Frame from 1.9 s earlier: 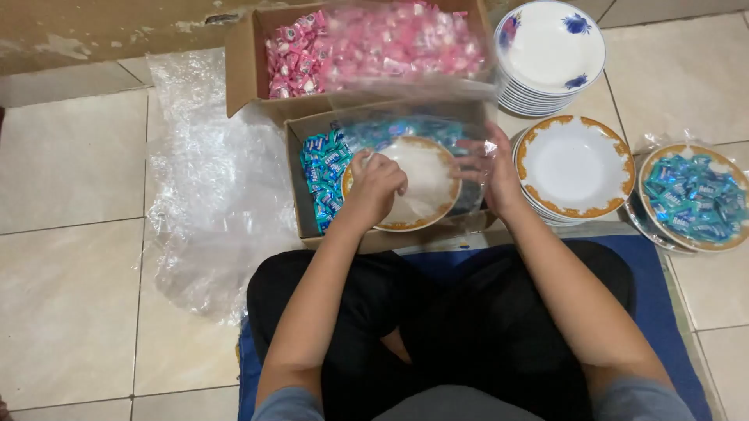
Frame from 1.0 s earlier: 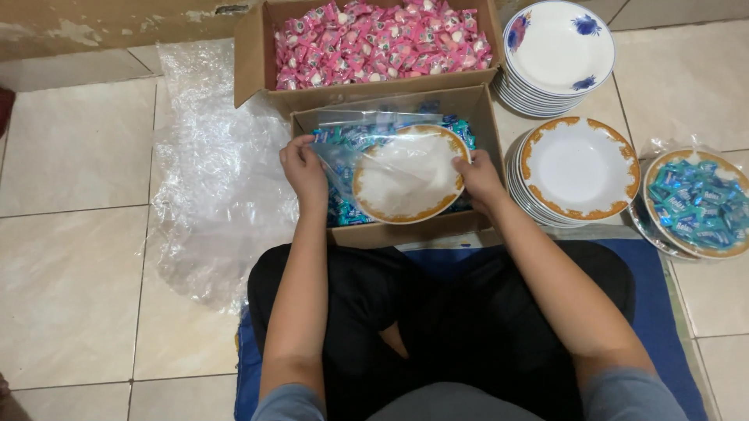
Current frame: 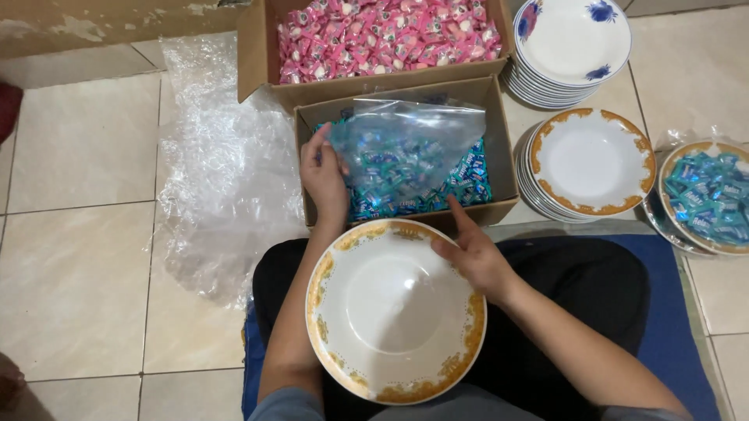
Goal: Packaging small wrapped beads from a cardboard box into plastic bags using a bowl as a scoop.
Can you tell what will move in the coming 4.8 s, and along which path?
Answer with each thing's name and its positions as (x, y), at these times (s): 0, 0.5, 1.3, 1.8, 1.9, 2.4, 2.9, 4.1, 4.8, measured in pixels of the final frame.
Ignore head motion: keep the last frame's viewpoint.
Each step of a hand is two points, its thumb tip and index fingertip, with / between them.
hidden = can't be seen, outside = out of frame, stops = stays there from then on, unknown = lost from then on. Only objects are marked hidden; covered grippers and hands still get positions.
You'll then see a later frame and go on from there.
white bowl with gold rim: (396, 311) (415, 274) (460, 202) (466, 178) (479, 154) (458, 131) (411, 79) (371, 53) (371, 53)
clear plastic bag: (404, 149) (410, 155) (430, 138) (429, 141) (456, 151) (448, 137) (409, 95) (395, 99) (395, 96)
left hand: (327, 146)/(329, 125) (344, 155)/(347, 135) (375, 173)/(369, 161) (402, 201)/(404, 206) (456, 235)/(455, 238) (442, 204)/(404, 176) (403, 170)/(412, 166) (353, 153)/(344, 133) (356, 161)/(369, 165)
right hand: (437, 243)/(453, 198) (458, 213)/(469, 187) (529, 176)/(524, 164) (541, 175)/(539, 166) (549, 173)/(547, 164) (492, 178)/(509, 164) (434, 132)/(449, 123) (491, 106)/(496, 103) (488, 121)/(492, 106)

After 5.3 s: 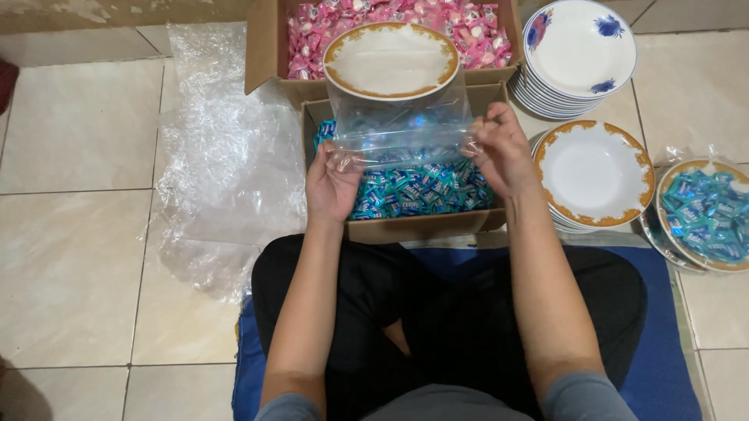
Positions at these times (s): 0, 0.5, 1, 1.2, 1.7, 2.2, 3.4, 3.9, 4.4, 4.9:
clear plastic bag: (398, 103) (399, 98) (396, 98) (397, 101) (395, 88) (394, 95) (392, 86) (391, 81) stops
left hand: (317, 143)/(328, 152) (351, 149)/(346, 148) (345, 141)/(352, 141) (349, 153)/(352, 156) (328, 108)/(326, 103) (322, 125)/(321, 137) (328, 117)/(327, 103) (324, 107)/(334, 116) (356, 108)/(320, 85) (341, 108)/(342, 99)
right hand: (481, 132)/(493, 112) (481, 127)/(484, 116) (480, 116)/(488, 107) (475, 122)/(490, 109) (444, 139)/(459, 116) (469, 105)/(461, 126) (467, 101)/(462, 104) (452, 100)/(451, 99) (442, 111)/(456, 83) (440, 111)/(449, 99)

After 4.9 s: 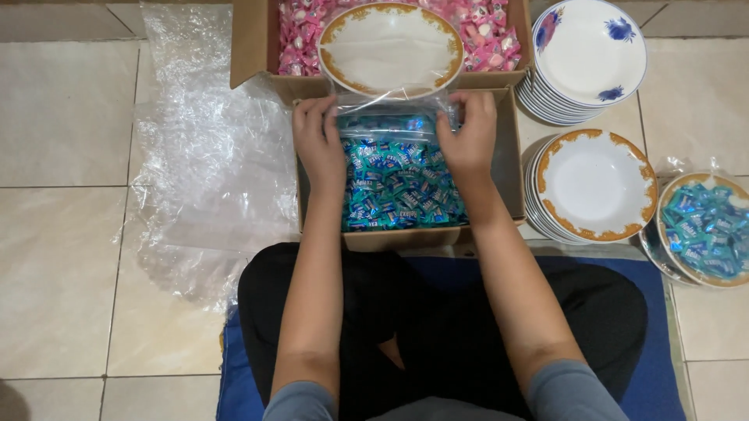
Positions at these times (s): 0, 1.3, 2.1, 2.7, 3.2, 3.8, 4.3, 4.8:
white bowl with gold rim: (391, 50) (390, 66) (390, 55) (433, 187) (428, 185) (423, 192) (413, 188) (413, 188)
clear plastic bag: (391, 80) (398, 94) (392, 73) (436, 195) (431, 188) (429, 188) (416, 197) (416, 197)
left hand: (336, 109)/(337, 98) (336, 128)/(329, 98) (359, 122)/(326, 112) (410, 177)/(404, 133) (397, 182)/(405, 168) (422, 186)/(419, 171) (350, 199)/(340, 173) (336, 190)/(333, 182)
right hand: (440, 114)/(451, 102) (472, 91)/(490, 79) (432, 98)/(421, 84) (461, 214)/(455, 196) (450, 223)/(456, 202) (437, 241)/(433, 196) (465, 187)/(470, 157) (465, 196)/(466, 182)

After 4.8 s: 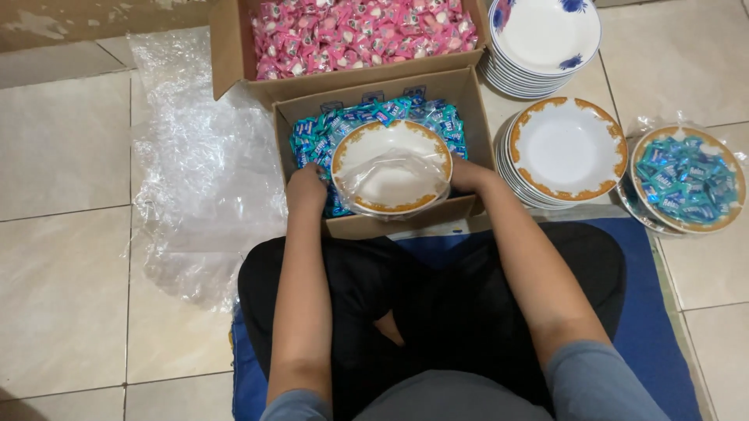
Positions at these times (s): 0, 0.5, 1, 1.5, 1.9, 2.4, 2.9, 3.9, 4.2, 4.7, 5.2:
blue wrapped candies: hidden hidden (463, 153) (389, 187) (370, 146) stops
blue wrapped candies: hidden (308, 160) (302, 152) (309, 151) (312, 150) (309, 148) (411, 199) (393, 140) stops
blue wrapped candies: hidden hidden hidden hidden hidden hidden hidden (464, 148) (454, 150) (409, 191) hidden
left hand: (324, 182)/(320, 175) (318, 156)/(312, 150) (312, 158)/(271, 138) (301, 154)/(298, 135) (305, 156)/(299, 136) (304, 154)/(295, 129) (404, 201)/(418, 184) (307, 185)/(318, 178) (323, 191)/(323, 184) stops
right hand: (446, 173)/(447, 160) (465, 167)/(453, 155) (467, 153)/(458, 134) (410, 191)/(393, 177) (442, 173)/(443, 169) (466, 164)/(464, 164) (471, 162)/(467, 160) (472, 153)/(468, 147) (462, 148)/(461, 138) (420, 183)/(408, 180) (445, 175)/(444, 166)

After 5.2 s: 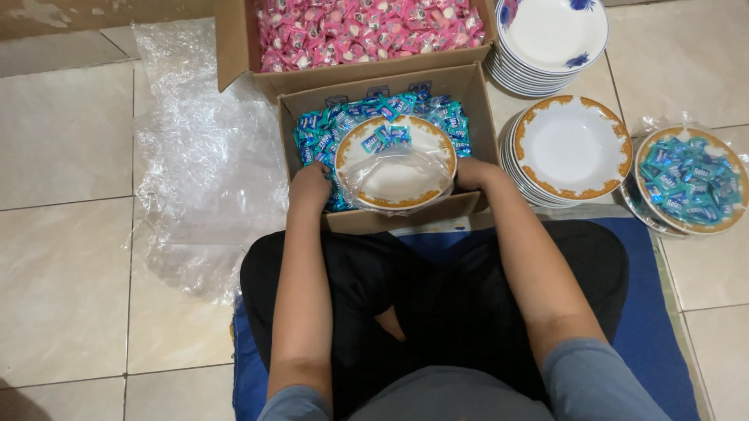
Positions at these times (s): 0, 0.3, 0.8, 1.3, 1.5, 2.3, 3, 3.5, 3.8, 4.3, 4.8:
blue wrapped candies: hidden hidden (314, 152) (391, 177) (394, 166) (394, 166) hidden hidden hidden hidden hidden
blue wrapped candies: hidden hidden (483, 150) (480, 150) (469, 150) (480, 142) (383, 175) hidden hidden hidden hidden
blue wrapped candies: hidden hidden hidden hidden hidden hidden hidden (307, 158) (307, 158) (305, 153) (383, 173)
left hand: (326, 184)/(327, 176) (322, 181)/(327, 172) (316, 155)/(326, 139) (397, 163)/(414, 151) (323, 152)/(328, 130) (321, 166)/(317, 161) (316, 159)/(312, 150) (312, 162)/(309, 153) (309, 163)/(307, 155) (311, 157)/(303, 145) (387, 178)/(392, 167)
right hand: (450, 172)/(449, 163) (474, 164)/(463, 166) (481, 162)/(469, 151) (480, 162)/(468, 149) (479, 156)/(468, 143) (482, 146)/(477, 125) (426, 141)/(419, 133) (460, 164)/(455, 165) (471, 153)/(469, 158) (465, 153)/(464, 150) (466, 151)/(466, 147)

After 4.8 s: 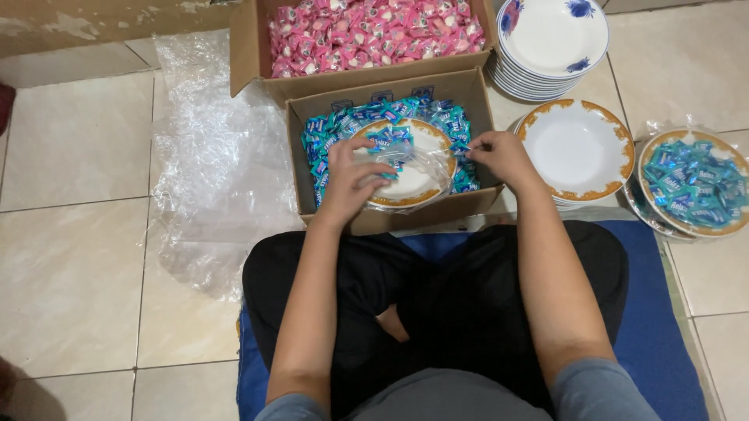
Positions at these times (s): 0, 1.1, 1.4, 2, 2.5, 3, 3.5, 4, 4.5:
blue wrapped candies: (461, 152) (446, 147) (416, 174) hidden hidden hidden hidden hidden hidden
blue wrapped candies: hidden (319, 164) (317, 163) (316, 163) (317, 161) (388, 174) hidden hidden hidden
blue wrapped candies: hidden hidden hidden hidden (470, 163) (473, 159) (472, 159) (475, 156) (469, 147)
left hand: (391, 181)/(395, 170) (324, 165)/(325, 157) (322, 164)/(325, 157) (318, 164)/(322, 157) (321, 161)/(324, 153) (391, 178)/(402, 170) (339, 147)/(349, 137) (334, 178)/(337, 168) (325, 172)/(329, 156)
right hand: (471, 155)/(471, 151) (458, 158)/(452, 149) (430, 180)/(424, 172) (460, 187)/(457, 167) (468, 176)/(464, 165) (469, 170)/(469, 158) (470, 171)/(469, 159) (469, 170)/(469, 159) (462, 152)/(457, 139)

